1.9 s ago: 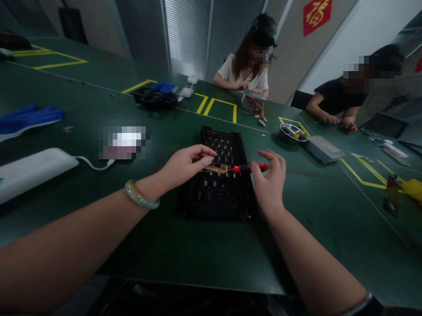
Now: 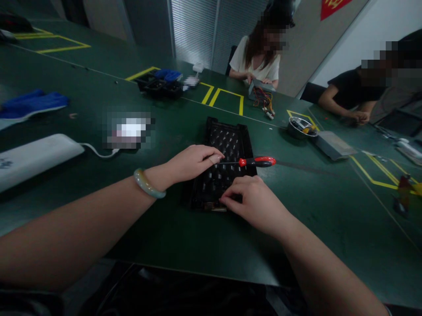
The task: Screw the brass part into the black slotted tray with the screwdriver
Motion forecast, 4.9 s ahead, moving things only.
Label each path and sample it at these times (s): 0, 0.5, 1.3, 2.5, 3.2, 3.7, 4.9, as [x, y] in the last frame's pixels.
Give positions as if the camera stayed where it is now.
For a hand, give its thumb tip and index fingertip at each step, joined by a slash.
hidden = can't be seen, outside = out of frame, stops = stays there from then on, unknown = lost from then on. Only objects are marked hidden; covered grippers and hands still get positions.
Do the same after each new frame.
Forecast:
small brass-coloured part: [218, 207] [235, 166] [224, 182] [214, 206] [214, 206] [214, 206] [226, 208]
left hand: [221, 158]/[225, 159] [227, 169]/[224, 169] [226, 178]/[226, 181] [218, 158]/[214, 167] [218, 161]/[216, 166] [218, 162]/[216, 166] [229, 206]/[218, 205]
right hand: [222, 198]/[223, 202] [243, 164]/[241, 168] [229, 183]/[224, 171] [218, 203]/[218, 203] [219, 203]/[217, 204] [218, 205]/[217, 206] [258, 153]/[264, 152]

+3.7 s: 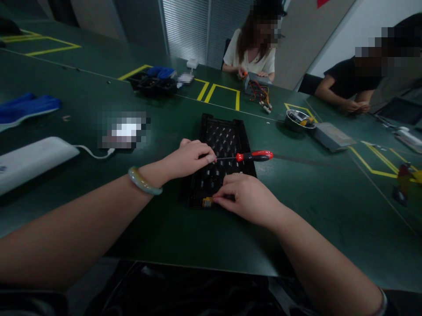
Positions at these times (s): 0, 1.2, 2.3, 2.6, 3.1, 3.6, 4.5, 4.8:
red and black screwdriver: [246, 156] [247, 159] [272, 141] [266, 147] [274, 162] [269, 158] [253, 164] [252, 166]
small brass-coloured part: [212, 202] [223, 203] [216, 200] stops
left hand: [214, 158]/[213, 163] [226, 201]/[216, 200] [203, 152]/[199, 138] [203, 150]/[202, 136] stops
right hand: [216, 200]/[215, 201] [254, 147]/[260, 147] [287, 136]/[281, 147] [275, 141]/[268, 147] [270, 152]/[269, 159] [269, 146]/[269, 153] [257, 154]/[255, 157] [255, 155]/[253, 159]

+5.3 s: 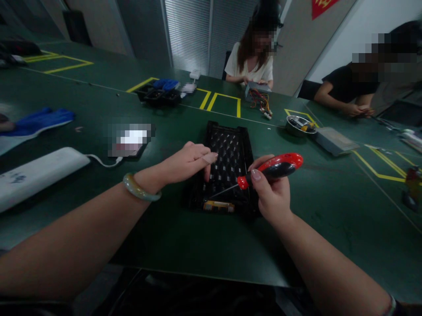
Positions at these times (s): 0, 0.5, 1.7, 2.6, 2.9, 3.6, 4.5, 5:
red and black screwdriver: [253, 178] [254, 184] [243, 180] [245, 173] [248, 177] [247, 175] [262, 167] [253, 166]
left hand: [217, 158]/[208, 177] [220, 181]/[206, 196] [222, 183]/[209, 196] [221, 185]/[208, 197] [221, 185]/[207, 197] [222, 187]/[209, 198] [219, 179]/[213, 190] [215, 185]/[215, 184]
right hand: [251, 170]/[252, 171] [251, 182]/[257, 178] [231, 192]/[238, 172] [233, 186]/[249, 143] [238, 185]/[249, 153] [234, 185]/[244, 173] [256, 168]/[263, 149] [247, 168]/[252, 154]

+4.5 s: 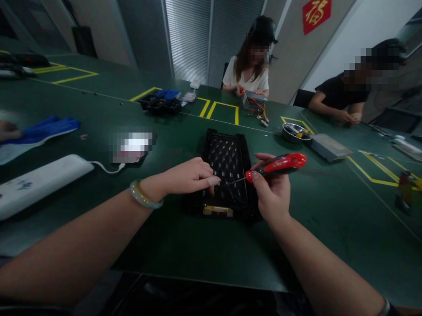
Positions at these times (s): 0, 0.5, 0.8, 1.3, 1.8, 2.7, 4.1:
red and black screwdriver: [258, 173] [251, 172] [273, 172] [275, 191] [276, 188] [293, 172] [264, 174]
tiny black screw: hidden hidden [219, 170] [216, 158] [217, 159] [234, 184] hidden
left hand: [219, 185]/[213, 195] [215, 190]/[215, 190] [218, 172]/[217, 173] [213, 159]/[215, 160] [215, 160]/[216, 161] [215, 156]/[220, 160] [227, 187]/[226, 196]
right hand: [253, 174]/[259, 156] [245, 174]/[249, 161] [267, 170]/[271, 162] [259, 191]/[274, 184] [259, 187]/[275, 180] [293, 167]/[291, 160] [255, 176]/[259, 162]

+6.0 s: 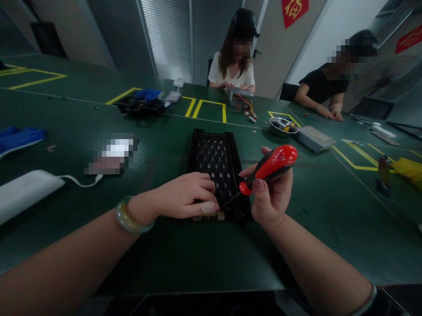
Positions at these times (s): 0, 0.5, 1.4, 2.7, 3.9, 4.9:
red and black screwdriver: [253, 181] [252, 178] [252, 178] [242, 172] [253, 172] [252, 172]
left hand: [217, 210]/[219, 213] [217, 210]/[218, 213] [217, 213]/[218, 214] [195, 157]/[206, 172] [219, 196]/[223, 204] [224, 209]/[228, 213]
right hand: [254, 182]/[266, 154] [249, 183]/[263, 153] [252, 180]/[248, 159] [241, 170]/[242, 166] [255, 155]/[255, 163] [254, 155]/[253, 163]

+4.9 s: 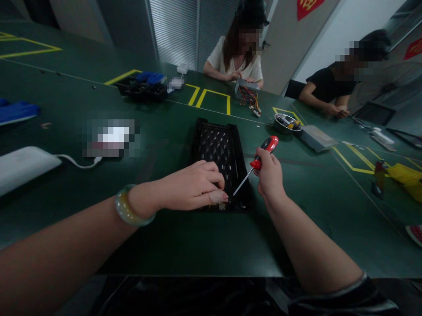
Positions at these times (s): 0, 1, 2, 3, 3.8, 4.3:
red and black screwdriver: [256, 164] [256, 163] [275, 168] [275, 171] [263, 170] [266, 170]
left hand: [227, 198]/[230, 203] [224, 198]/[224, 201] [223, 198]/[223, 202] [223, 199]/[226, 202] [220, 205]/[224, 207] [221, 209]/[225, 208]
right hand: [259, 147]/[257, 155] [259, 147]/[258, 156] [278, 156]/[274, 159] [277, 160]/[272, 163] [253, 176]/[278, 149] [266, 175]/[280, 143]

